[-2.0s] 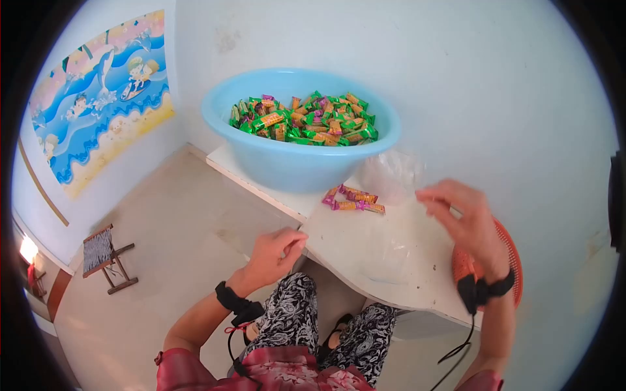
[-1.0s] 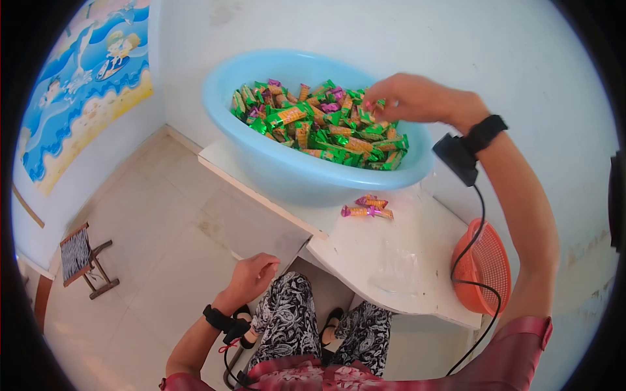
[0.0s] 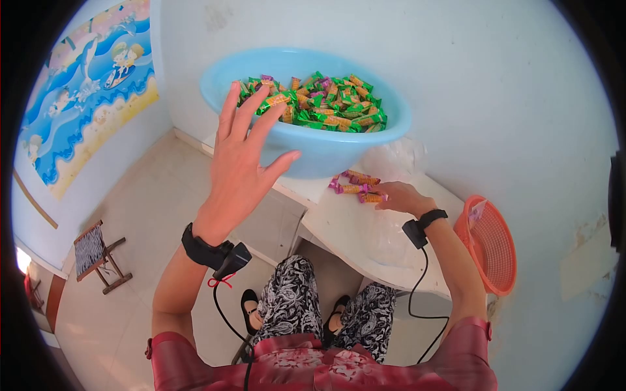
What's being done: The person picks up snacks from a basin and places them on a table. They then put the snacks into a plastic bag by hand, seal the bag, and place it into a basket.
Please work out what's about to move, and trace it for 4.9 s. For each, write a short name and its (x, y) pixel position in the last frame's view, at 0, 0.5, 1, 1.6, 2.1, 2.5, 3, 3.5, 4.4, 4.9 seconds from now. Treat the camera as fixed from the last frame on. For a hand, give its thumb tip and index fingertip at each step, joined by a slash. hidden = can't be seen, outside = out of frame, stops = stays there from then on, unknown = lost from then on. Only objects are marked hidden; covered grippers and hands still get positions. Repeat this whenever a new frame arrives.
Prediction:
purple and orange wrapped snack: hidden hidden hidden hidden hidden hidden hidden (334, 93) (445, 85) (416, 182)
left hand: (287, 153)/(282, 110) (242, 130)/(236, 110) (232, 125)/(237, 105) (228, 131)/(228, 123) (196, 126)/(242, 89) (152, 91)/(182, 61) (155, 76)/(175, 60) (194, 56)/(215, 42) (309, 58)/(309, 58) (326, 104)/(337, 94)
right hand: (379, 207)/(373, 191) (447, 147)/(443, 143) (429, 128)/(424, 128) (427, 82)/(425, 82) (361, 67)/(355, 71) (341, 103)/(334, 104) (340, 112)/(331, 111) (339, 101)/(336, 98) (454, 92)/(450, 96) (421, 179)/(420, 179)

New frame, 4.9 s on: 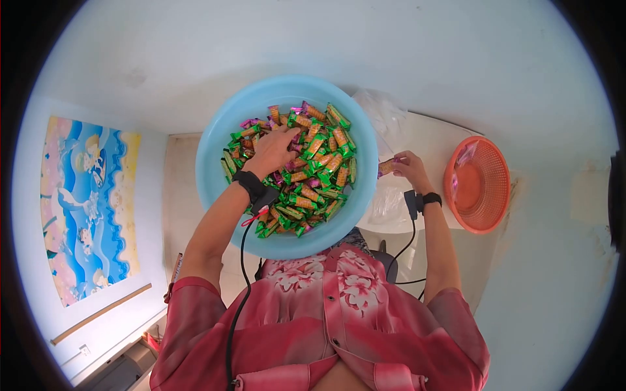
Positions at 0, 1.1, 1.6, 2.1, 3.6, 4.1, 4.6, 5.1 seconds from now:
purple and orange wrapped snack: (389, 165) (390, 182) stops
purple and orange wrapped snack: hidden (289, 131) (381, 148) (407, 154) hidden hidden (404, 153) (404, 153)
handful of purple wrapped snacks: hidden hidden hidden hidden (311, 163) (303, 159) (295, 155) (287, 150)
left hand: (293, 152)/(296, 131) (283, 145)/(275, 131) (366, 191)/(368, 155) (311, 186)/(309, 179) (309, 175)/(301, 171) (320, 177)/(305, 154) (304, 162)/(302, 144) (281, 149)/(282, 145)
right hand: (392, 164)/(393, 157) (401, 145)/(400, 138) (371, 139)/(358, 130) (401, 161)/(401, 154) (411, 151)/(405, 149) (412, 152)/(406, 149) (417, 161)/(413, 156) (412, 171)/(409, 165)

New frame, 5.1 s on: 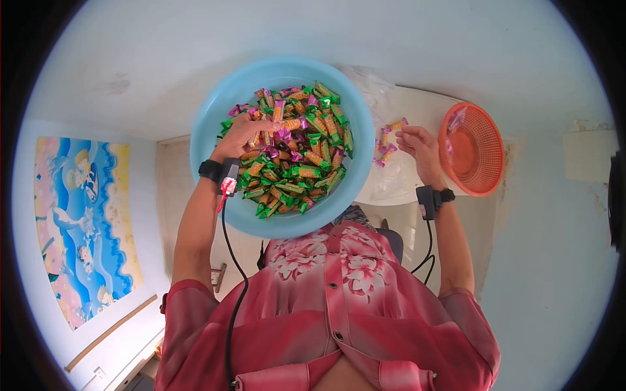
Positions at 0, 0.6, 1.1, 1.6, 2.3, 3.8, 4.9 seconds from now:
handful of purple wrapped snacks: (281, 127) (347, 175) (400, 190) (372, 169) (361, 165) (360, 174) (360, 174)
purple and orange wrapped snack: hidden (386, 180) (419, 189) (386, 168) (386, 174) (399, 201) (383, 183)
left hand: (276, 124)/(276, 122) (352, 180)/(354, 171) (408, 195)/(402, 190) (378, 175)/(372, 167) (369, 170)/(365, 160) (380, 194)/(381, 191) (391, 202)/(395, 200)
right hand: (408, 134)/(403, 130) (428, 147)/(422, 141) (430, 158)/(425, 154) (404, 172)/(400, 162) (394, 177)/(393, 172) (404, 209)/(406, 205) (392, 196)/(391, 190)

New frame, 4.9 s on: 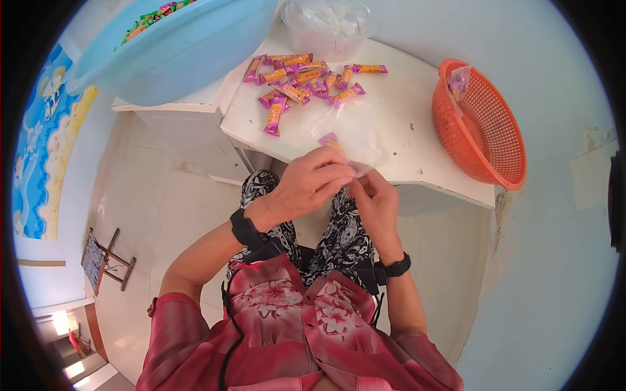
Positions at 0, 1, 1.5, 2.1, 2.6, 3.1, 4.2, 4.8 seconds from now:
small clear zip bag: (347, 145) (336, 154) (343, 157) (339, 150) (339, 153) (338, 138) (339, 144) (337, 147)
purple and orange wrapped snack: (346, 95) (346, 95) (346, 95) (346, 95) (360, 97) (375, 177) (342, 139) (337, 141)
purple and orange wrapped snack: (335, 148) (317, 163) (317, 159) (316, 147) (319, 135) (321, 129) (330, 147) (328, 149)
left hand: (342, 181)/(352, 174) (302, 162)/(330, 134) (306, 149)/(331, 140) (299, 151)/(318, 129) (319, 184)/(325, 163) (334, 159)/(335, 154) (308, 142)/(306, 105) (310, 132)/(316, 94)
right hand: (350, 180)/(350, 168) (341, 182)/(328, 155) (386, 148)/(373, 152) (366, 96)/(354, 82) (372, 105)/(376, 99) (382, 196)/(389, 183) (361, 171)/(362, 156) (357, 161)/(350, 140)

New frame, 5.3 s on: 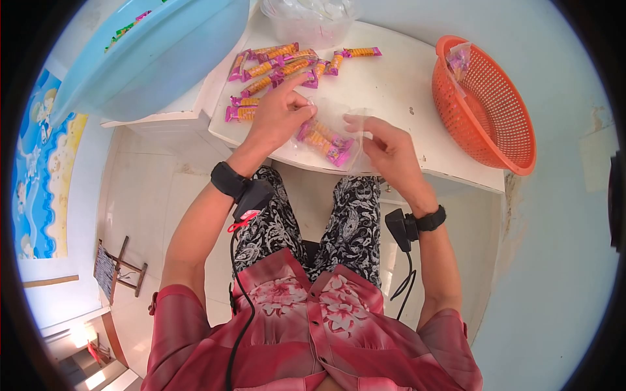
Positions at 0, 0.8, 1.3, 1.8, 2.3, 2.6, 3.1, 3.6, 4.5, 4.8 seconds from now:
small clear zip bag: (332, 138) (347, 146) (343, 149) (342, 144) (328, 135) (330, 138) (335, 138) (339, 135) (334, 137) (334, 136)
purple and orange wrapped snack: (330, 136) (348, 148) (334, 151) (326, 150) (308, 126) (311, 130) (315, 127) (316, 125) (323, 134) (327, 135)
purple and orange wrapped snack: (362, 52) (362, 52) (362, 52) (362, 52) (359, 52) (368, 61) (390, 159) (361, 157) (345, 130) (340, 128)
purple and orange wrapped snack: (321, 145) (336, 159) (326, 158) (315, 157) (299, 136) (298, 137) hidden hidden (314, 142) (317, 143)
left hand: (314, 110)/(306, 78) (335, 134)/(337, 130) (321, 129)/(322, 113) (320, 122)/(325, 85) (284, 120)/(287, 87) (296, 136)/(297, 110) (330, 158)/(327, 148) (335, 150)/(335, 146) (302, 139)/(297, 107) (303, 139)/(304, 106)
right hand: (361, 142)/(351, 129) (354, 116)/(362, 117) (358, 125)/(363, 128) (383, 83)/(386, 82) (384, 56)/(372, 48) (386, 67)/(384, 65) (400, 184)/(405, 173) (367, 175)/(380, 171) (359, 154)/(366, 144) (363, 157)/(365, 147)

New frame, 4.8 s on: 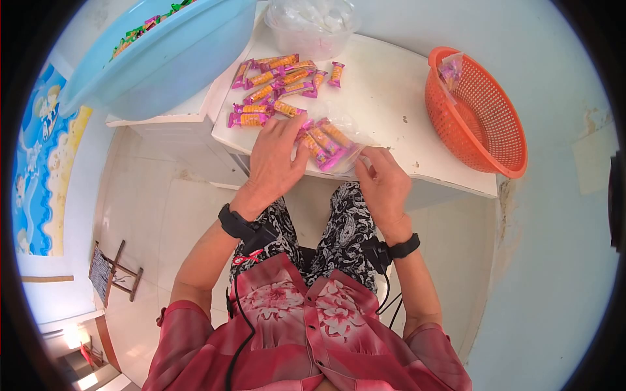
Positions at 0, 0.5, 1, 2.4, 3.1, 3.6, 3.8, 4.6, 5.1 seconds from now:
small clear zip bag: (332, 143) (337, 144) (332, 144) (351, 141) (353, 146) (346, 145) (346, 144) (341, 143) (346, 139)
purple and orange wrapped snack: (325, 141) (327, 141) (325, 140) hidden hidden (338, 143) (338, 145) (333, 142) (342, 133)
purple and orange wrapped snack: (337, 135) (338, 133) (336, 133) (335, 123) (339, 128) (341, 131) (344, 134) (342, 132) (355, 131)
purple and orange wrapped snack: (315, 149) (317, 149) (315, 148) hidden hidden (329, 155) (330, 156) (324, 151) (329, 134)
purple and orange wrapped snack: (335, 73) (335, 73) (334, 74) (377, 176) (364, 143) (361, 135) (356, 130) (354, 127) (366, 130)
left hand: (302, 145)/(303, 114) (301, 132)/(303, 108) (295, 126)/(299, 111) (354, 158)/(355, 152) (354, 151)/(354, 135) (319, 130)/(323, 103) (321, 130)/(327, 102) (302, 149)/(305, 117) (316, 120)/(327, 96)
right hand: (359, 162)/(361, 153) (392, 153)/(386, 146) (348, 80)/(339, 72) (382, 193)/(390, 181) (369, 157)/(379, 149) (376, 155)/(379, 146) (378, 148)/(379, 140) (378, 146)/(376, 129) (372, 156)/(378, 152)

